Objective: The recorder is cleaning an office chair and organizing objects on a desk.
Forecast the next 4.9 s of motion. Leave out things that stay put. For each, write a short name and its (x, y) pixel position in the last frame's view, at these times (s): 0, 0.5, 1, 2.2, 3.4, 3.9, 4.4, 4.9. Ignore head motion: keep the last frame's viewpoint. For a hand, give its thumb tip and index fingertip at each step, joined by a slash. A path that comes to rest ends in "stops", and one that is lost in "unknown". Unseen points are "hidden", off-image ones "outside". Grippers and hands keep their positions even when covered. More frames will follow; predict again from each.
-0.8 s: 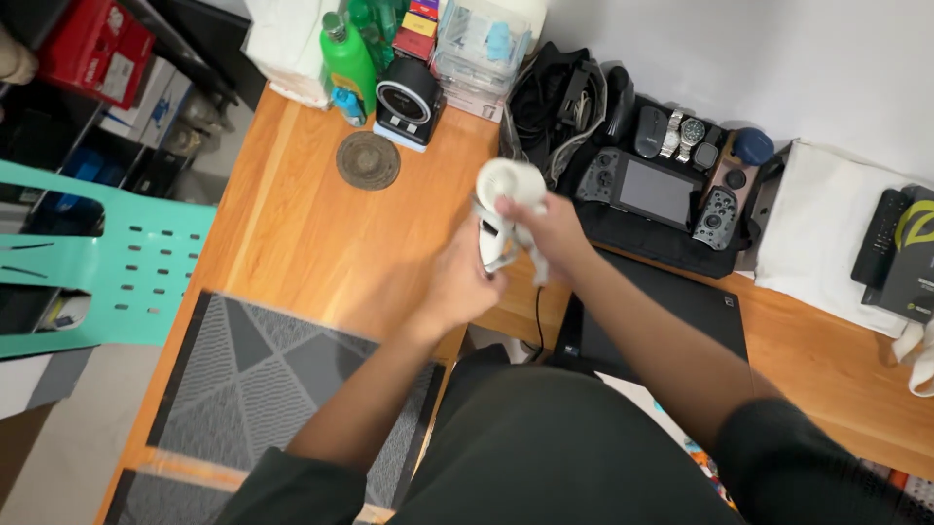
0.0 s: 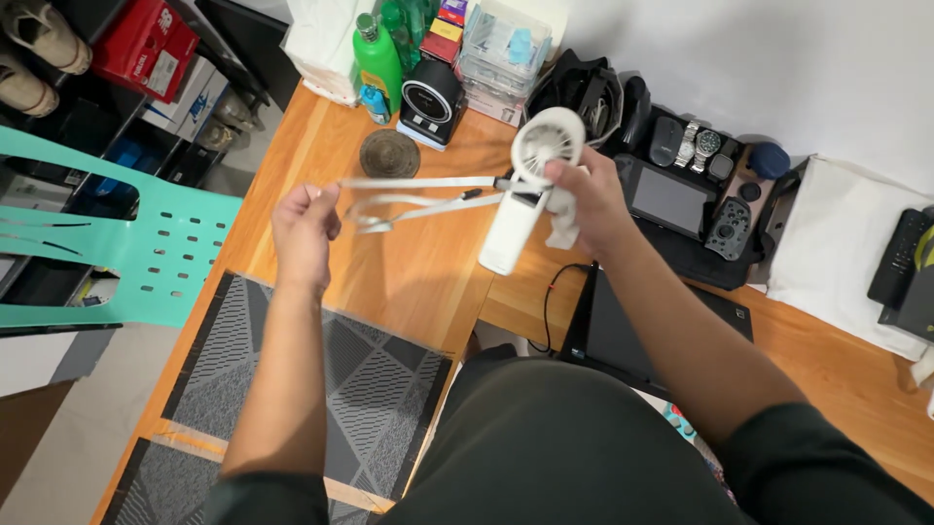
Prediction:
white handheld fan with lanyard: (531, 182) (497, 165) (478, 162) (382, 175) (387, 243) (408, 210) (505, 165) (473, 136)
crumpled white wipe: (562, 219) (552, 212) (556, 204) (505, 222) (579, 236) (617, 215) (571, 202) (542, 197)
left hand: (335, 192)/(335, 210) (520, 200)/(504, 160) (492, 199)/(481, 157) (353, 167)/(416, 185) (407, 235)/(404, 233) (418, 199)/(430, 223) (454, 200)/(499, 191) (481, 207)/(489, 162)
right hand: (553, 168)/(540, 157) (518, 167)/(514, 143) (519, 185)/(525, 177) (486, 241)/(462, 173) (559, 253)/(556, 247) (571, 215)/(558, 165) (522, 137)/(531, 77) (481, 175)/(506, 50)

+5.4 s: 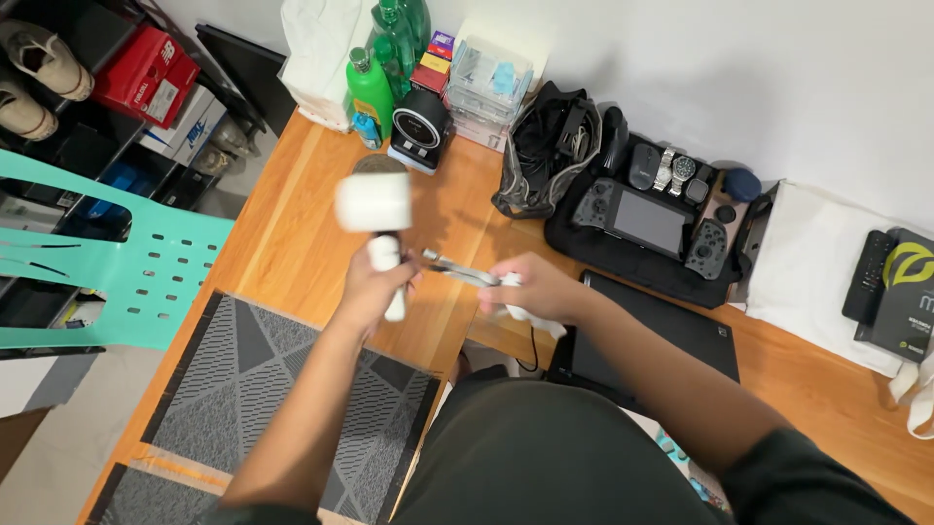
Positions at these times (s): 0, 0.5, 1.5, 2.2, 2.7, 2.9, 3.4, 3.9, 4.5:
white handheld fan with lanyard: (381, 233) (383, 224) (442, 271) (451, 279) (474, 300) (476, 284) (498, 284) (488, 274) (504, 281)
crumpled white wipe: (518, 299) (522, 286) (465, 263) (478, 260) (477, 258) (515, 271) (555, 231) (527, 177) hidden
left hand: (418, 263)/(406, 246) (420, 242)/(410, 248) (453, 279)/(446, 264) (435, 234)/(431, 253) (457, 185)/(478, 209) (450, 174)/(471, 211) (480, 182)/(509, 215) (486, 162)/(501, 199) (457, 169)/(466, 207)
right hand: (485, 297)/(486, 302) (490, 279)/(492, 290) (451, 276)/(458, 272) (456, 259)/(462, 247) (473, 259)/(466, 215) (487, 272)/(493, 225) (518, 235)/(519, 231) (495, 182)/(503, 170) (535, 295)/(547, 234)

